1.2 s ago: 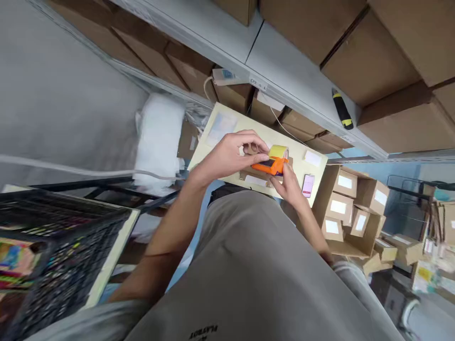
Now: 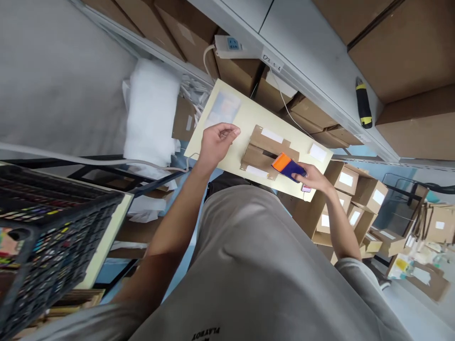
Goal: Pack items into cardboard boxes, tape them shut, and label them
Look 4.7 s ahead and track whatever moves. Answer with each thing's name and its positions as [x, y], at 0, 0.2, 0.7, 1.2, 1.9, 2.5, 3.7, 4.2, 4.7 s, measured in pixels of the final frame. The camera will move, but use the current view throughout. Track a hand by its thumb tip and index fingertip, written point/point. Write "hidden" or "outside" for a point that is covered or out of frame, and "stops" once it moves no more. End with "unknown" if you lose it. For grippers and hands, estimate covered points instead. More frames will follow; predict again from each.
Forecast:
orange and blue tape dispenser: [289, 168] [285, 160] [280, 158] [279, 158] [279, 159] [319, 175] [310, 173] [331, 102] [324, 66]
left hand: [240, 130]/[237, 132] [235, 138]/[234, 139] [235, 140]/[235, 142] [247, 148]/[242, 143] [251, 145]/[248, 146] [251, 145]/[247, 145] [251, 144]/[247, 141] [319, 117]/[327, 108] [284, 122]/[289, 108]
right hand: [289, 174]/[292, 175] [282, 161]/[293, 167] [275, 159]/[285, 163] [274, 160]/[284, 164] [273, 162]/[283, 165] [312, 178]/[321, 182] [298, 174]/[302, 171] [331, 118]/[335, 110] [333, 88]/[343, 64]

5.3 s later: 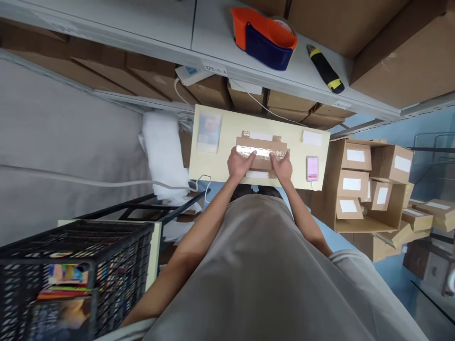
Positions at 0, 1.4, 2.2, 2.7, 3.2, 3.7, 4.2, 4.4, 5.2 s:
flat item wrapped in white foam: [208, 132] [208, 132] [208, 132] [208, 132] [208, 132] [208, 132] [209, 131] [209, 130] [261, 144]
left hand: [255, 152]/[241, 148] [232, 142]/[233, 137] [229, 152]/[230, 152] [236, 150]/[235, 145] [218, 148]/[218, 146] [214, 136]/[218, 137] [214, 136]/[199, 129] [205, 135]/[202, 128] [254, 146]/[265, 140]
right hand: [273, 153]/[287, 152] [288, 154]/[284, 151] [292, 162]/[287, 164] [289, 160]/[290, 162] [288, 157]/[289, 160] [277, 167]/[281, 165] [253, 167]/[257, 166] [252, 162]/[256, 161] [268, 142]/[263, 142]

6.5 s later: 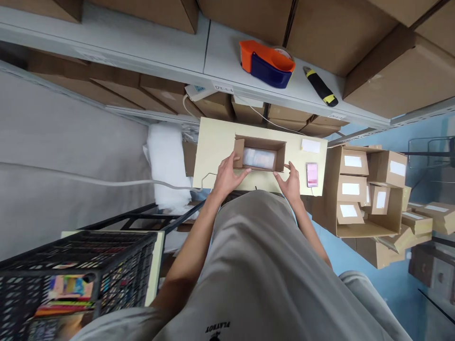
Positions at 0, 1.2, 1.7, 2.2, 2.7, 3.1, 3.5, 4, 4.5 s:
orange and blue tape dispenser: [267, 63] [267, 63] [267, 63] [267, 63] [267, 63] [267, 63] [267, 63] [266, 61] [252, 142]
left hand: [248, 169]/[237, 150] [240, 159]/[245, 153] [234, 153]/[239, 150] [234, 152]/[236, 150] [235, 152]/[236, 150] [232, 152]/[235, 151] [246, 115]/[248, 106] [249, 103]/[254, 95] [249, 159]/[247, 154]
right hand: [274, 172]/[287, 160] [277, 165]/[276, 159] [276, 164]/[275, 158] [277, 162]/[275, 158] [279, 161]/[275, 158] [279, 161]/[275, 159] [275, 116]/[275, 105] [272, 77]/[275, 65] [247, 155]/[253, 149]

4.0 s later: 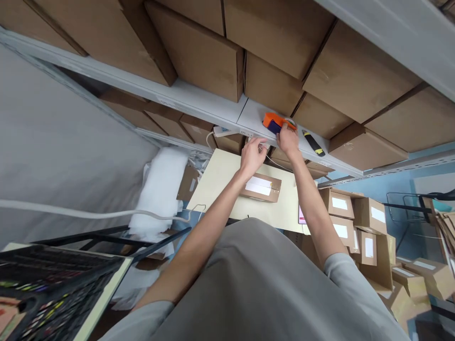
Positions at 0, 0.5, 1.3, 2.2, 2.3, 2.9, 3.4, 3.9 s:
orange and blue tape dispenser: [278, 124] [261, 173] [261, 185] [271, 190] [271, 190] [262, 194] [268, 191] [263, 185]
left hand: [263, 147]/[268, 142] [255, 186]/[254, 182] [253, 185]/[253, 177] [256, 187]/[261, 183] [256, 187]/[263, 182] [251, 184]/[251, 186] [225, 180]/[222, 180] [228, 178]/[226, 179]
right hand: [280, 133]/[283, 127] [256, 182]/[259, 179] [258, 197]/[261, 191] [265, 202]/[266, 194] [265, 202]/[266, 194] [261, 206]/[266, 205] [267, 195]/[276, 199] [259, 185]/[269, 191]

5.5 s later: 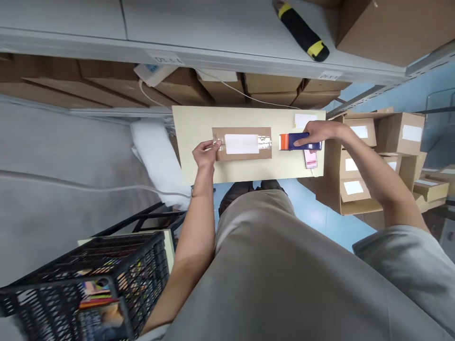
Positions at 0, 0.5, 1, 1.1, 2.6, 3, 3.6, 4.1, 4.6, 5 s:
orange and blue tape dispenser: [299, 142] [291, 144] [289, 145] [288, 145] [202, 4] [202, 4] [202, 4] [202, 4] [202, 4] outside
small cardboard box with white labels: [242, 144] [242, 144] [242, 144] [242, 144] [247, 140] [246, 141] [237, 129] [227, 145] [215, 146] [215, 146]
right hand: [288, 149]/[303, 147] [283, 150]/[292, 147] unknown

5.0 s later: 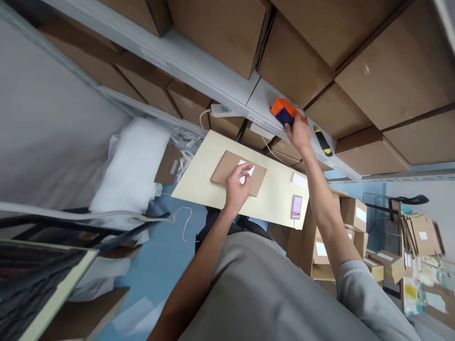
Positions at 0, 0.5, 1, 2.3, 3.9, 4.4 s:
orange and blue tape dispenser: [287, 114] [271, 195] [273, 203] [280, 215] [276, 202] [262, 209]
left hand: [246, 175]/[253, 164] [268, 209]/[263, 205] [269, 214]/[263, 203] [235, 212]/[234, 212] [260, 181]/[244, 177] [248, 181]/[229, 175]
right hand: [286, 119]/[292, 112] [269, 205]/[268, 203] [272, 213]/[268, 207] [281, 221]/[285, 218] [272, 207]/[275, 205] [261, 215]/[264, 213]

